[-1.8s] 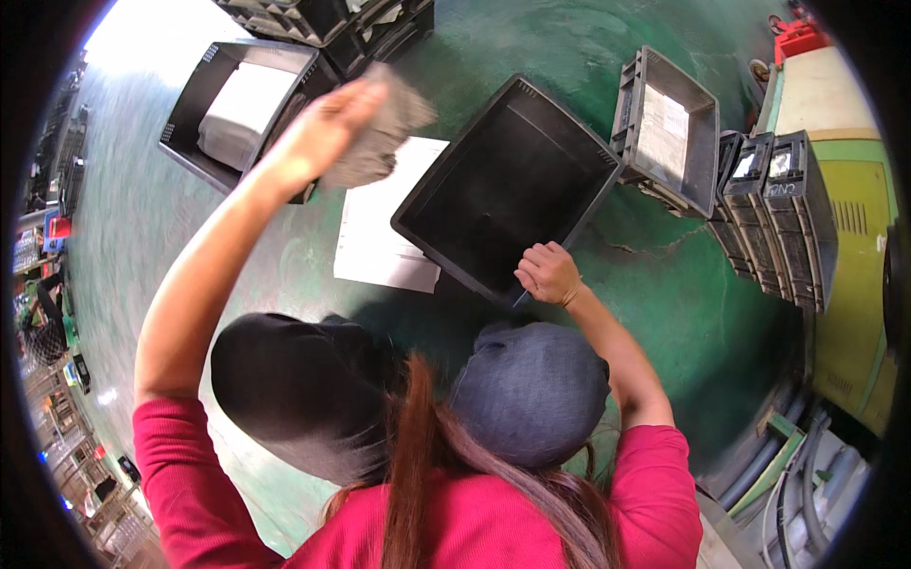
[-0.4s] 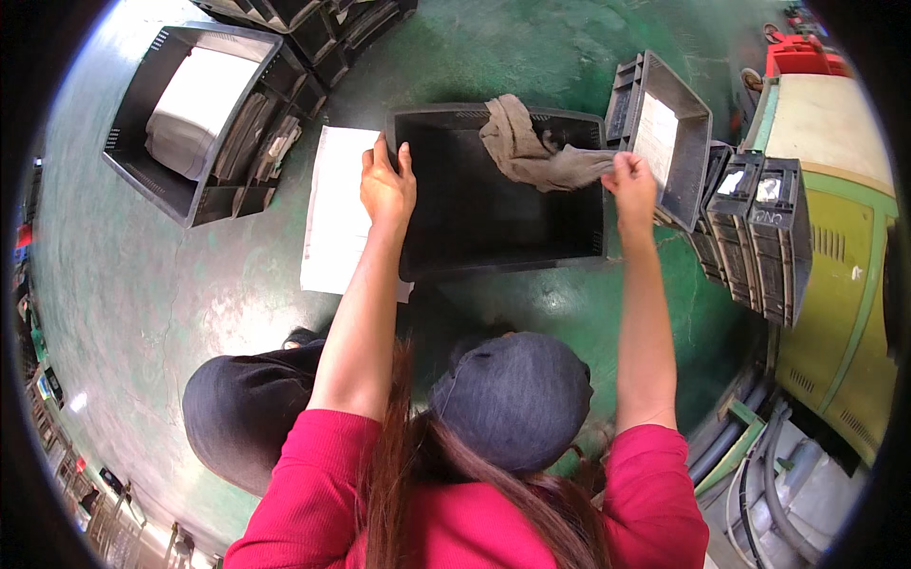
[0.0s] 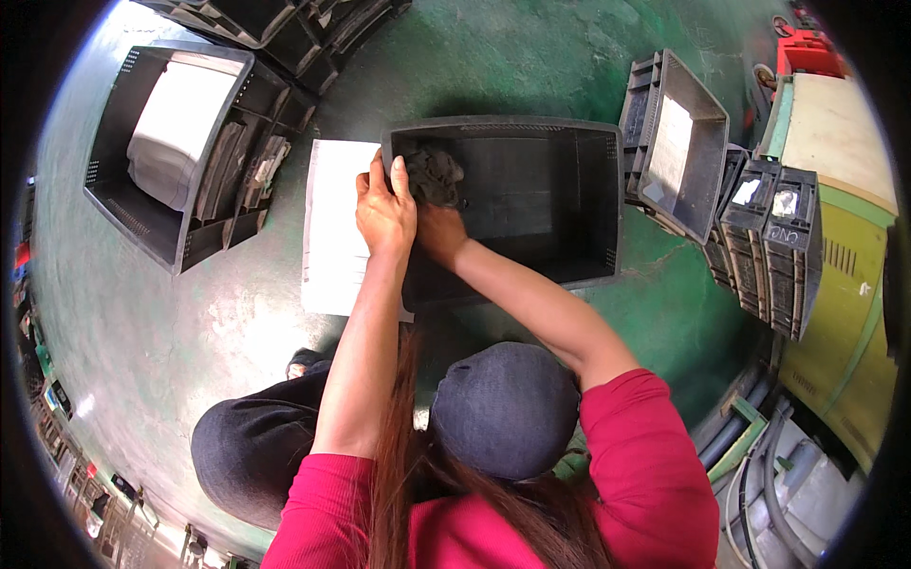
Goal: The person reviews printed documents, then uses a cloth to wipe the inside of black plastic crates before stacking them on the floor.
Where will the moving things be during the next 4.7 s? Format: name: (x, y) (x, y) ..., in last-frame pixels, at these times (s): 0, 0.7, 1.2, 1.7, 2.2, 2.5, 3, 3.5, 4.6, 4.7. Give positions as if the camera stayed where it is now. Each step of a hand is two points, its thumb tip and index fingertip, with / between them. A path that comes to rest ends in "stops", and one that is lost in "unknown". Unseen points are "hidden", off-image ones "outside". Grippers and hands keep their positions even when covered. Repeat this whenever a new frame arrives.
gray-brown cloth rag: (434, 174) (437, 163) (507, 251) (540, 209) (443, 214) (536, 239) (445, 238) (390, 191) (604, 209) (603, 227)
left hand: (393, 164)/(379, 156) (397, 172)/(370, 141) (417, 169)/(395, 132) (426, 161)/(399, 132) (416, 153)/(397, 127) (417, 155)/(399, 129) (402, 150)/(389, 139) (377, 173)/(409, 175) (429, 178)/(374, 152) (431, 178)/(376, 152)
right hand: (424, 202)/(427, 183) (472, 170)/(469, 163) (517, 276)/(511, 262) (546, 206)/(556, 187) (435, 230)/(426, 215) (545, 253)/(532, 242) (456, 235)/(452, 223) (396, 202)/(397, 192) (617, 209)/(620, 196) (614, 228)/(618, 214)

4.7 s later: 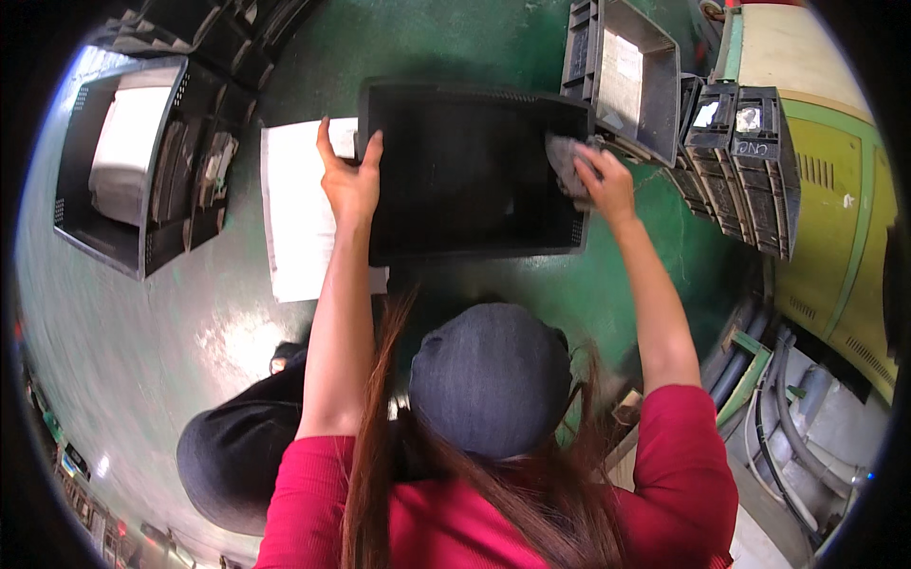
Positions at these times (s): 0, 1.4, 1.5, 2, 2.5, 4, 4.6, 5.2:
gray-brown cloth rag: (568, 166) (656, 226) (664, 245) (523, 200) (262, 352) hidden hidden hidden
black plastic crate: (475, 171) (511, 204) (511, 204) (511, 204) (511, 204) (104, 212) (74, 187) (61, 185)
white printed paper sheet: (310, 211) (536, 34) (538, 105) (459, 180) (460, 168) (79, 144) stops
left hand: (382, 138)/(327, 123) (509, 87)/(523, 60) (520, 148)/(528, 132) (512, 139)/(511, 168) (268, 256)/(289, 287) unknown
right hand: (579, 165)/(581, 152) (685, 230)/(678, 221) (695, 250)/(689, 239) (606, 213)/(599, 179) (444, 219)/(444, 160) (181, 177)/(226, 155) (86, 175)/(132, 145) (94, 197)/(136, 173)

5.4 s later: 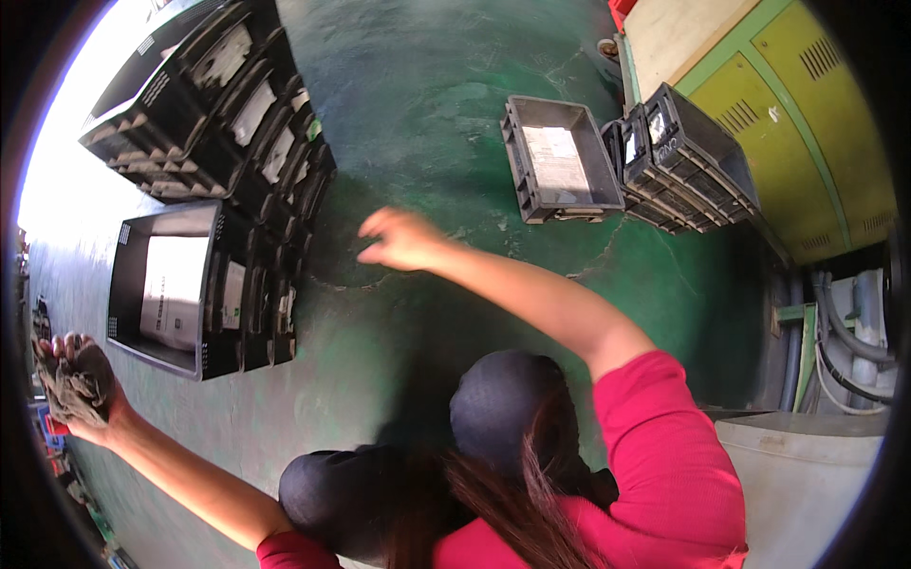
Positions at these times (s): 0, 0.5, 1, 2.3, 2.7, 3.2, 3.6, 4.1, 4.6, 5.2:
gray-brown cloth rag: (74, 381) (122, 329) (141, 316) (170, 318) (188, 288) (234, 263) (227, 282) (205, 320) (231, 282) (226, 284)
gray plastic crate with worn paper liner: (561, 159) (558, 164) (416, 202) stops
gray plastic crate marked CNC: (700, 151) (700, 151) (700, 151) (700, 158) (699, 190) (715, 185) (641, 134) (550, 130) (550, 175) (550, 175)
gray plastic crate with white paper liner: (655, 168) (655, 168) (655, 168) (655, 167) (663, 218) (663, 218) (663, 218) (663, 218) (687, 194) (603, 117)
black plastic crate: (629, 182) (629, 182) (629, 182) (622, 175) (626, 230) stops
left hand: (50, 383)/(49, 332) (84, 304)/(100, 261) (103, 288)/(123, 248) (128, 289)/(149, 257) (151, 266)/(163, 236) (187, 227)/(217, 210) (188, 246)/(213, 227) (161, 288)/(183, 265) (188, 254)/(208, 236) (188, 243)/(218, 233)
right hand: (373, 257)/(375, 229) (564, 207)/(558, 213) (443, 253)/(449, 258) (618, 202)/(612, 221) (636, 289)/(637, 299) (689, 212)/(708, 189) (650, 198)/(655, 169) (541, 176)/(545, 158) (652, 229)/(667, 206) (591, 169)/(589, 145)

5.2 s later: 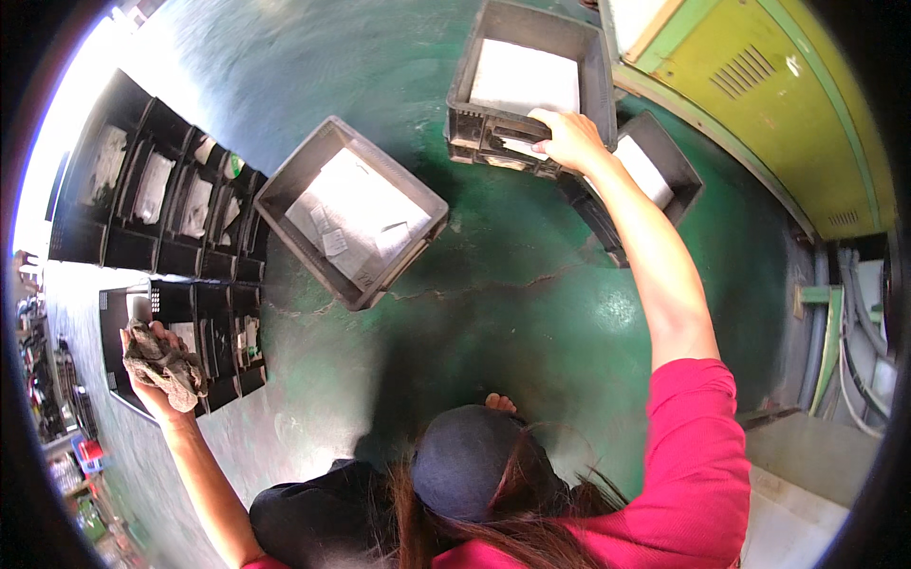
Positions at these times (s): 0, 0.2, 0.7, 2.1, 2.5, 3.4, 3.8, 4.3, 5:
gray-brown cloth rag: (162, 364) (158, 386) (157, 387) (149, 386) (151, 380) (159, 364) (147, 380) (150, 370) (146, 387)
gray plastic crate with white paper liner: (532, 83) (502, 79) (508, 66) (502, 81) (515, 81) (499, 105) stops
black plastic crate: (641, 185) (641, 185) (641, 185) (641, 185) (641, 185) (546, 288) (498, 319) stops
white paper sheet: (643, 174) (643, 174) (643, 174) (643, 174) (643, 174) (643, 174) (482, 326) (529, 233) (314, 234)
left hand: (126, 339)/(145, 324) (119, 363)/(133, 340) (118, 367)/(129, 340) (113, 366)/(127, 349) (113, 365)/(127, 344) (119, 350)/(136, 321) (111, 357)/(126, 336) (113, 355)/(129, 324) (116, 373)/(127, 347)
right hand: (537, 150)/(533, 119) (506, 140)/(501, 111) (522, 126)/(514, 96) (531, 139)/(516, 109) (523, 140)/(518, 107) (535, 300)/(533, 284) (515, 297)/(516, 272) (589, 228)/(594, 209) (423, 341)/(415, 306)

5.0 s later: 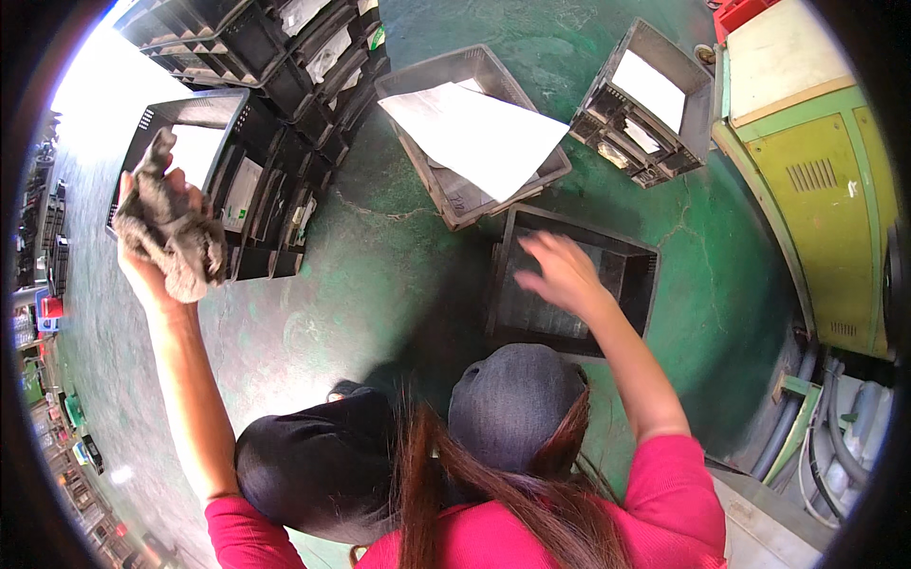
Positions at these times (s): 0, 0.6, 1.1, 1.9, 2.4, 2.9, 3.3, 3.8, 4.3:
gray-brown cloth rag: (171, 228) (416, 269) (458, 249) (382, 160) (432, 159) (701, 237) (775, 291) (769, 309) (619, 252)
black plastic crate: (575, 282) (641, 314) (665, 320) (580, 261) (562, 257) (573, 270) (563, 262) (566, 258) (561, 263)
left hand: (129, 196)/(164, 160) (460, 251)/(464, 229) (491, 228)/(491, 206) (356, 134)/(375, 132) (403, 106)/(428, 110) (710, 200)/(700, 194) (475, 181)/(460, 176) (492, 204)/(468, 199) (491, 210)/(471, 200)
right hand: (523, 281)/(527, 244) (708, 346)/(694, 352) (687, 364)/(667, 353) (625, 356)/(636, 342) (604, 331)/(604, 319) (688, 273)/(696, 262) (804, 308)/(805, 292) (812, 309)/(804, 289) (695, 227)/(693, 216)

